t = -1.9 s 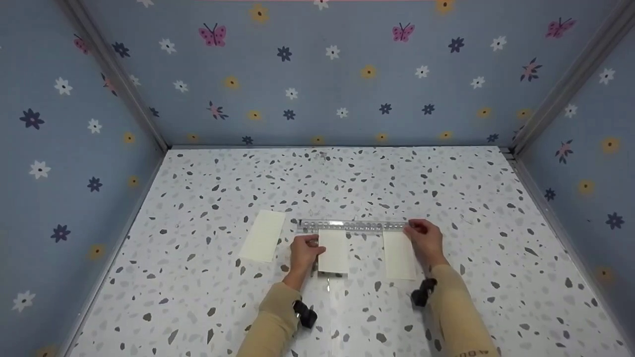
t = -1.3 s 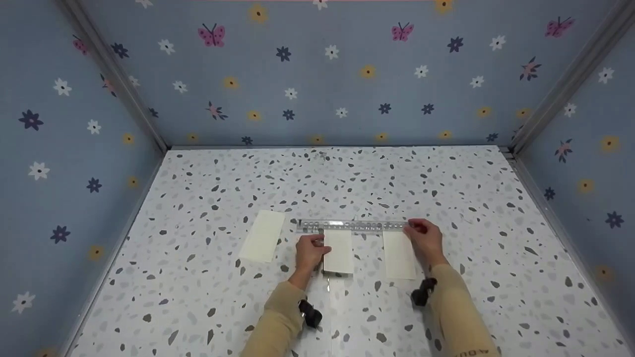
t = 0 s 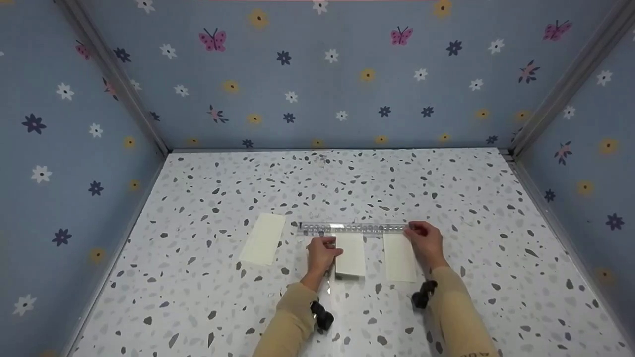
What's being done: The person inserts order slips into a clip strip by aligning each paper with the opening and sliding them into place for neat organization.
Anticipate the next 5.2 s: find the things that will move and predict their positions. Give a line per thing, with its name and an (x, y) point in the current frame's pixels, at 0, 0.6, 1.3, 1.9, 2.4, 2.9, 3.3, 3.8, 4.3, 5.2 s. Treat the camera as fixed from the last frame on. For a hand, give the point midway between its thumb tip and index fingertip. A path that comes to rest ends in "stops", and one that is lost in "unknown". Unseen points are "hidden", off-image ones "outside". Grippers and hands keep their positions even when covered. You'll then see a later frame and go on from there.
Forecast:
cream paper order slip: (350, 254) (354, 254) (359, 253) (363, 254) (366, 253) stops
left hand: (332, 240) (335, 240) (340, 240) (344, 240) (347, 240) (350, 239) (351, 240) (351, 241) (352, 240) (325, 233)

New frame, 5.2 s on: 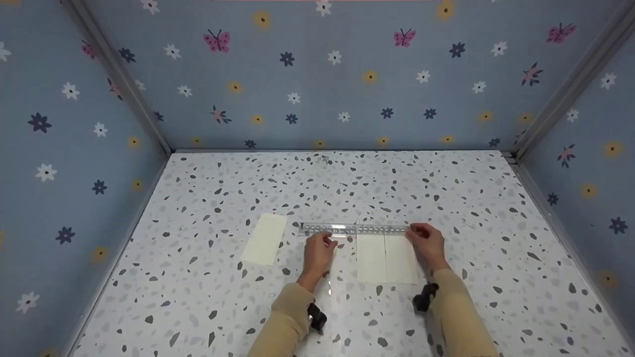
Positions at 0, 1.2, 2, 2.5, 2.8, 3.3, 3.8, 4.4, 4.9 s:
cream paper order slip: (265, 238) (265, 238) (266, 238) (268, 238) (268, 239) (269, 238) (272, 241) (279, 244) (287, 251)
left hand: (326, 234) (262, 230) (259, 231) (256, 228) (254, 227) (253, 227) (256, 228) (262, 234) (269, 242)

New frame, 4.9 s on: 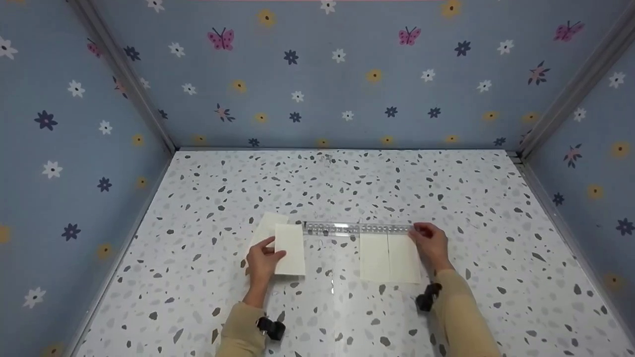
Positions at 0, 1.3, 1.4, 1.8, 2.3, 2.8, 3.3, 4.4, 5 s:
cream paper order slip: (290, 249) (308, 259) (310, 258) (314, 254) (316, 252) (318, 252) (320, 253) (328, 253) (332, 252)
left hand: (272, 240) (291, 251) (293, 250) (298, 246) (300, 242) (302, 241) (305, 241) (312, 241) (315, 241)

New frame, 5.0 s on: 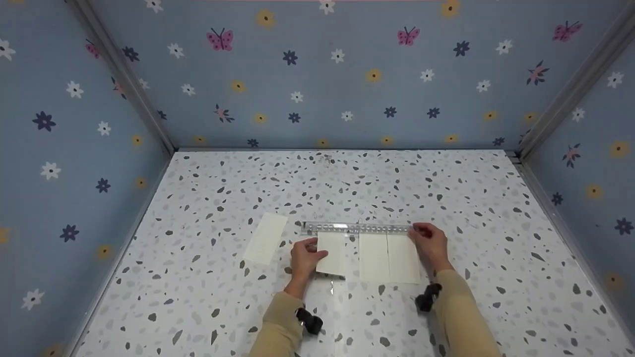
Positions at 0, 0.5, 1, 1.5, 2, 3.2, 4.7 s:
cream paper order slip: (331, 253) (334, 253) (336, 253) (338, 253) (341, 253) (344, 254) (345, 256)
left hand: (315, 241) (318, 241) (321, 241) (322, 241) (324, 242) (328, 242) (316, 239)

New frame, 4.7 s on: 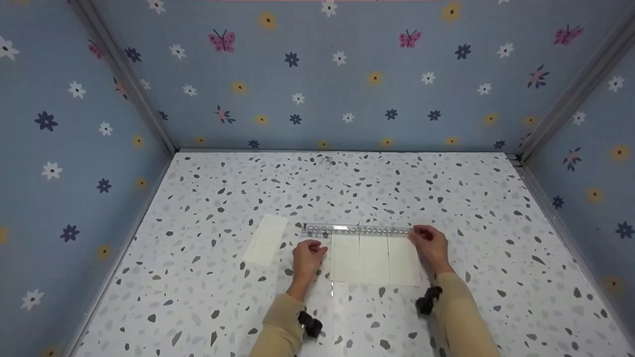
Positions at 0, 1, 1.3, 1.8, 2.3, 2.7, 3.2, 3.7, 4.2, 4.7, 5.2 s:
cream paper order slip: (266, 240) (266, 240) (266, 240) (267, 238) (269, 239) (271, 238) (272, 243) (275, 247) (275, 247) (278, 248) (285, 251)
left hand: (317, 241) (267, 234) (260, 232) (258, 232) (259, 233) (257, 230) (255, 230) (257, 234) (257, 235) (260, 237) (266, 242)

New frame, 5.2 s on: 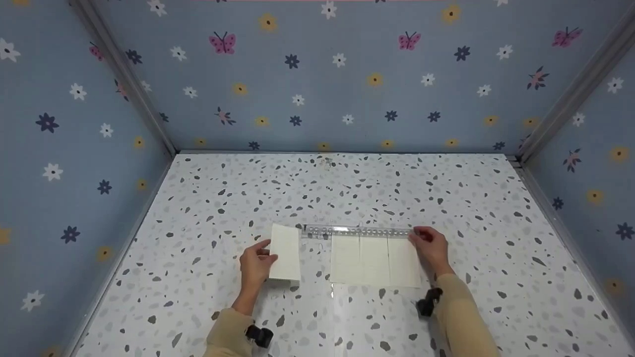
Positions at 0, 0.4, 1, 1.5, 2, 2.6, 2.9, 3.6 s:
cream paper order slip: (285, 252) (292, 257) (301, 258) (306, 259) (311, 258) (313, 256) stops
left hand: (266, 244) (274, 248) (283, 249) (289, 250) (293, 250) (296, 247) stops

